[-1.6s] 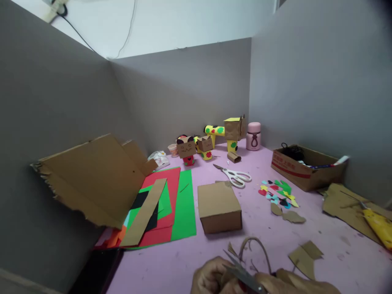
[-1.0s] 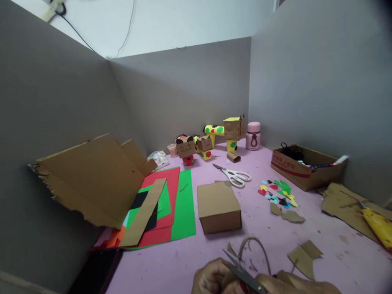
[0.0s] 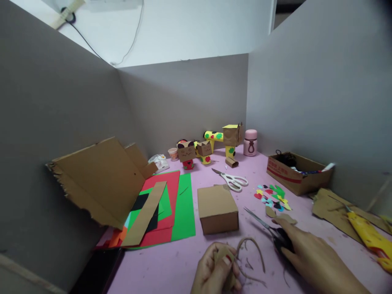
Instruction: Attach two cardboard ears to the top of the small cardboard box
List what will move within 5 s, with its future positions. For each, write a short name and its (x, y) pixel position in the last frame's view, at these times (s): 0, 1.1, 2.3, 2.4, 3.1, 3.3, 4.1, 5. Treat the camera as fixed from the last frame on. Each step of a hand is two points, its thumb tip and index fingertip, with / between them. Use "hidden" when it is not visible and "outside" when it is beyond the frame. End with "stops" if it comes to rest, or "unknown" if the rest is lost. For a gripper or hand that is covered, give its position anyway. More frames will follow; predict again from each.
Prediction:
black-handled scissors: (274, 233) (295, 250) stops
pointed cardboard ear: (223, 256) hidden (204, 208) (204, 208) (204, 209) (204, 209) (203, 209) hidden
pointed cardboard ear: hidden hidden (225, 204) (225, 204) (225, 204) (225, 206) (225, 206) (235, 195)
left hand: (232, 254)/(234, 258) (249, 282)/(241, 282) (202, 209)/(208, 214) (202, 209)/(208, 214) (203, 213)/(207, 218) (203, 214)/(207, 217) (203, 215)/(208, 217) (219, 225)/(198, 192)
right hand: (287, 248)/(272, 219) (251, 276)/(250, 282) (231, 208)/(229, 208) (231, 208)/(229, 208) (230, 208)/(228, 207) (231, 209)/(227, 207) (231, 210)/(227, 208) (237, 200)/(238, 205)

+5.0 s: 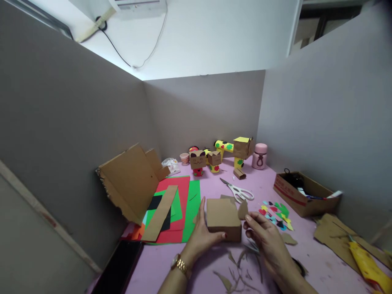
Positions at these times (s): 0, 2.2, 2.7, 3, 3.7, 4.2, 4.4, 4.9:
small closed cardboard box: (223, 219) hidden outside (238, 276) (232, 263) (237, 262) (232, 260) (237, 261)
pointed cardboard ear: (243, 211) (242, 251) (242, 246) (253, 239) (254, 269) (258, 275) (256, 272) (269, 259)
right hand: (244, 216)/(245, 219) (252, 254)/(246, 257) (248, 250)/(248, 257) (255, 244)/(251, 245) (261, 267)/(258, 272) (267, 275)/(261, 276) (266, 273)/(260, 277) (275, 260)/(267, 258)

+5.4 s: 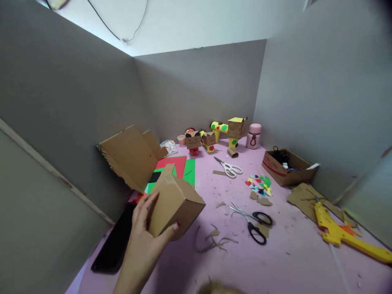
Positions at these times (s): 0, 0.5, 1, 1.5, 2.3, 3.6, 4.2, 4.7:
small closed cardboard box: (176, 207) (170, 212) (198, 236) (228, 261) stops
pointed cardboard ear: (190, 187) (190, 187) (190, 187) (195, 207) (213, 281) outside outside outside
pointed cardboard ear: (222, 231) (205, 250) (256, 226) (252, 228) (250, 283) (249, 291) stops
thin cardboard trimmings: (214, 240) (224, 224) (223, 219) stops
left hand: (173, 217)/(157, 195) (165, 226)/(150, 203) unknown

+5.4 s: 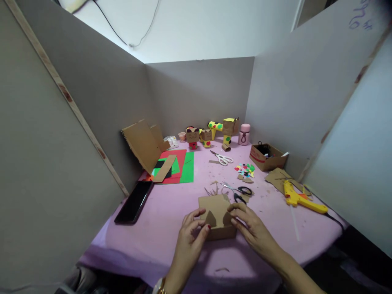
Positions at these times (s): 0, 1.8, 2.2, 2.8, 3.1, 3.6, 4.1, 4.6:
small closed cardboard box: (217, 217) hidden (210, 172) (207, 165) stops
pointed cardboard ear: (210, 219) hidden (205, 175) (201, 160) stops
pointed cardboard ear: (227, 218) hidden (217, 171) (211, 161) stops

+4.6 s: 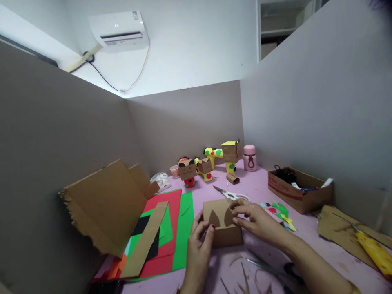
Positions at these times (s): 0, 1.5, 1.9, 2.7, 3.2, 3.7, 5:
pointed cardboard ear: (214, 219) (187, 224) (187, 224) (195, 206) (214, 216) (212, 220) (211, 219)
left hand: (212, 225)/(215, 226) (220, 221)/(220, 237) (213, 218)/(218, 230) (196, 208)/(201, 212) (212, 218)/(214, 221) (210, 221)/(208, 228) (208, 224)/(208, 232)
right hand: (233, 219)/(232, 224) (225, 226)/(232, 237) (227, 216)/(231, 222) (230, 215)/(226, 218) (234, 220)/(230, 221) (233, 220)/(232, 224) (233, 217)/(233, 222)

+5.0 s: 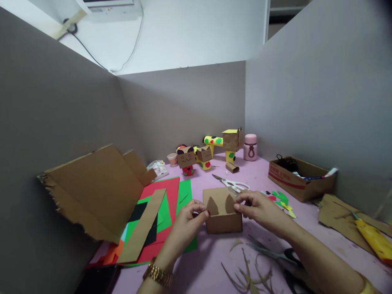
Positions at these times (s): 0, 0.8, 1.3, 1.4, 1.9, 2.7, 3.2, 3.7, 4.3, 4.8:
left hand: (208, 212)/(208, 220) (211, 211)/(209, 220) (210, 211)/(210, 219) (211, 212)/(211, 219) (212, 212)/(214, 219) (212, 207)/(217, 217) (210, 206)/(212, 212) (210, 212)/(211, 217) (212, 213)/(211, 217) (212, 214)/(213, 221)

